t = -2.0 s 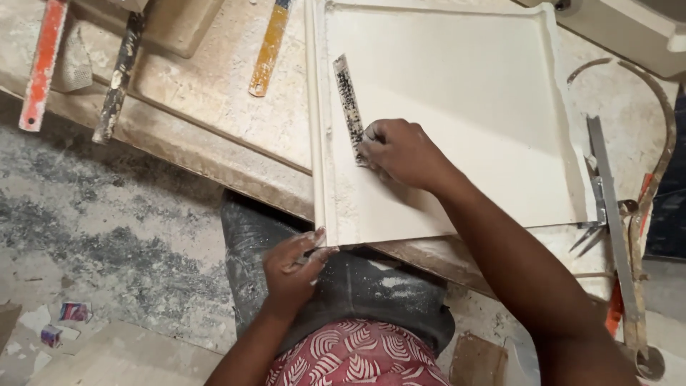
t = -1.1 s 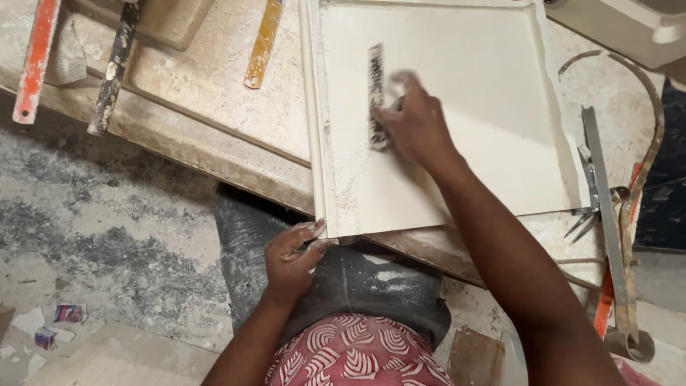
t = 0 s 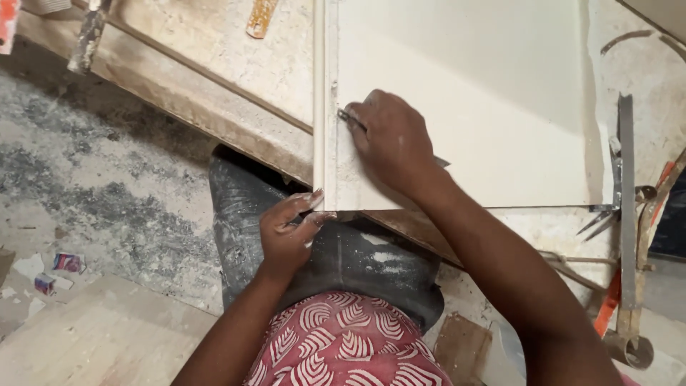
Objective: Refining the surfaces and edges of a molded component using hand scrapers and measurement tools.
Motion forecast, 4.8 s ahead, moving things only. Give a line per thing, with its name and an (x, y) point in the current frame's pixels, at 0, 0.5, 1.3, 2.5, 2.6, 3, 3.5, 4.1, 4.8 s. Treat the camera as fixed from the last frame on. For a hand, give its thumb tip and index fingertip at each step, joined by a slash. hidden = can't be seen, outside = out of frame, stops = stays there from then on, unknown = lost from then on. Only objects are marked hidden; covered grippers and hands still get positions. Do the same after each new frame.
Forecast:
black speckled metal scraper blade: (390, 138) (400, 209) (400, 183) (360, 66) (357, 39) (338, 33) (345, 19) (340, 25) (348, 26)
left hand: (324, 214)/(319, 199) (327, 217)/(322, 201) (328, 215)/(322, 204) (331, 216)/(329, 208) (333, 218)/(326, 208) (325, 220)/(323, 211) (327, 224)/(324, 212) (324, 219)/(320, 206) (331, 225)/(327, 209)
right hand: (352, 121)/(353, 121) (355, 204)/(353, 194) (360, 175)/(368, 181) (358, 36)/(365, 18) (353, 2)/(361, 2) outside/(339, 14) outside outside/(342, 10) outside/(348, 2)

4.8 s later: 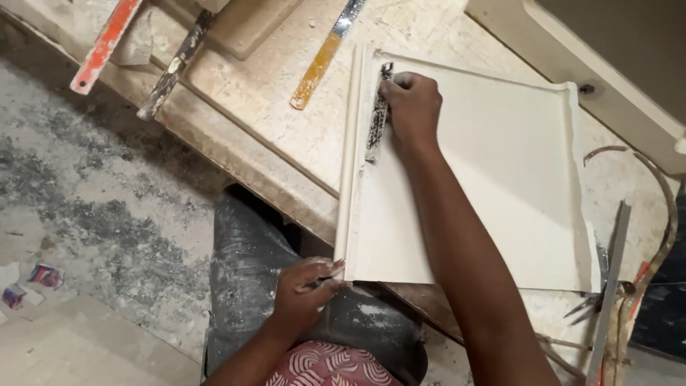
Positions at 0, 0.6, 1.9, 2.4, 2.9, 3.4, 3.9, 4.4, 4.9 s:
black speckled metal scraper blade: (378, 113) (372, 109) (370, 102) (403, 73) (407, 74) (414, 69) (413, 77) (430, 127) (359, 88)
left hand: (341, 287)/(339, 271) (338, 288)/(337, 271) (334, 284)/(333, 273) (336, 285)/(334, 271) (337, 288)/(333, 272) (328, 285)/(327, 271) (329, 282)/(323, 270) (330, 280)/(326, 268) (335, 283)/(329, 270)
right hand: (383, 83)/(381, 94) (373, 78)/(379, 89) (368, 72)/(377, 82) (382, 71)/(376, 76) (375, 56)/(374, 49) (377, 60)/(378, 56) (376, 63)/(377, 56) (392, 116)/(385, 114) (390, 72)/(383, 60)

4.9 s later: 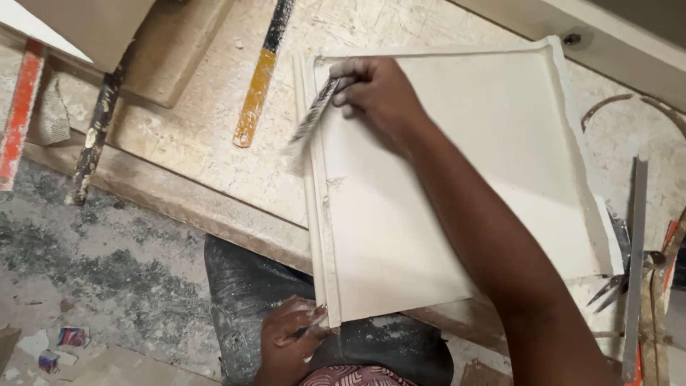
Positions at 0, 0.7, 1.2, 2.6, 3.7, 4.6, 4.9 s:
black speckled metal scraper blade: (315, 114) (330, 108) (360, 134) (330, 20) (347, 30) (336, 34) (355, 27)
left hand: (330, 329)/(321, 318) (330, 331)/(327, 315) (330, 330)/(328, 312) (343, 339)/(337, 327) (342, 337)/(330, 329) (340, 335)/(329, 327) (343, 326)/(333, 322)
right hand: (345, 89)/(334, 76) (355, 74)/(347, 55) (354, 87)/(338, 81) (318, 77)/(332, 72) (338, 65)/(345, 69) (322, 76)/(331, 80) (336, 64)/(343, 78)

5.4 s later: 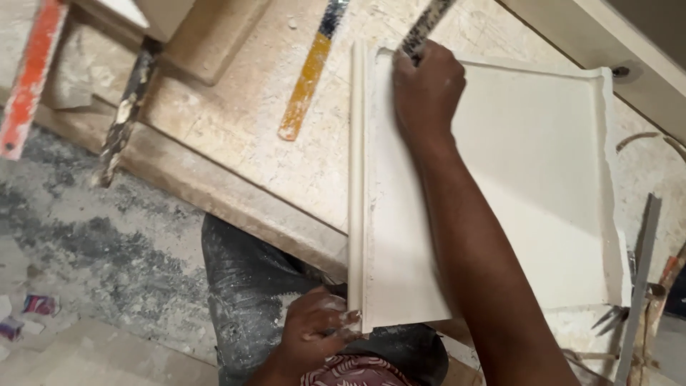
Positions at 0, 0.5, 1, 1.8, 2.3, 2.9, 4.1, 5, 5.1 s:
black speckled metal scraper blade: (428, 21) (424, 21) (404, 26) (390, 32) (394, 28) (389, 29) (396, 73) (397, 210) (389, 223)
left hand: (355, 332)/(354, 316) (361, 337)/(353, 323) (372, 336)/(349, 254) (342, 333)/(343, 253) (347, 338)/(337, 258) (348, 333)/(332, 251) (358, 334)/(346, 248) (369, 344)/(354, 258) (370, 346)/(354, 259)
right hand: (401, 54)/(404, 70) (397, 54)/(406, 72) (387, 65)/(396, 64) (384, 71)/(389, 65) (386, 66)/(393, 63) (382, 63)/(388, 62) (387, 94)/(396, 103) (380, 259)/(389, 263) (381, 278)/(388, 276)

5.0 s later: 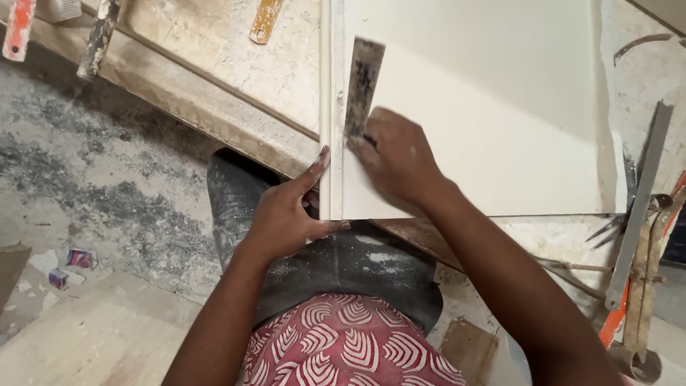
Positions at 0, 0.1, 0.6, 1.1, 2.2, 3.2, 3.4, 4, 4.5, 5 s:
black speckled metal scraper blade: (362, 90) (356, 105) (361, 95) (381, 101) (342, 119) (351, 43) (343, 31) (352, 13) (345, 13) (342, 18)
right hand: (351, 144)/(363, 152) (354, 162)/(363, 164) (349, 144)/(353, 153) (366, 163)/(378, 163) (339, 125)/(347, 154) (346, 49)/(360, 70) (344, 29)/(356, 54) (353, 7)/(356, 31) (348, 7)/(352, 29) (346, 16)/(349, 36)

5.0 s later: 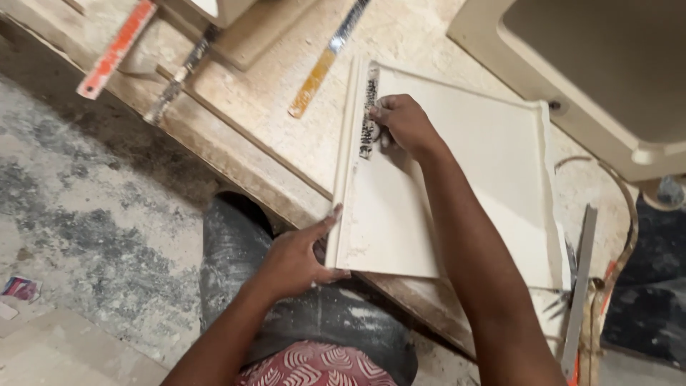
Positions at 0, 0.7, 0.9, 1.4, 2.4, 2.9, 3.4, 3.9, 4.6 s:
left hand: (348, 280)/(340, 206) (346, 278)/(337, 204) (341, 270)/(329, 214) (338, 271)/(331, 214) (341, 276)/(332, 214) (342, 281)/(334, 216) (345, 278)/(337, 216) (341, 278)/(329, 224) (344, 280)/(333, 218)
right hand: (372, 110)/(371, 124) (379, 107)/(384, 120) (367, 104)/(372, 113) (376, 70)/(383, 81) (365, 84)/(373, 98) (371, 80)/(375, 97) stops

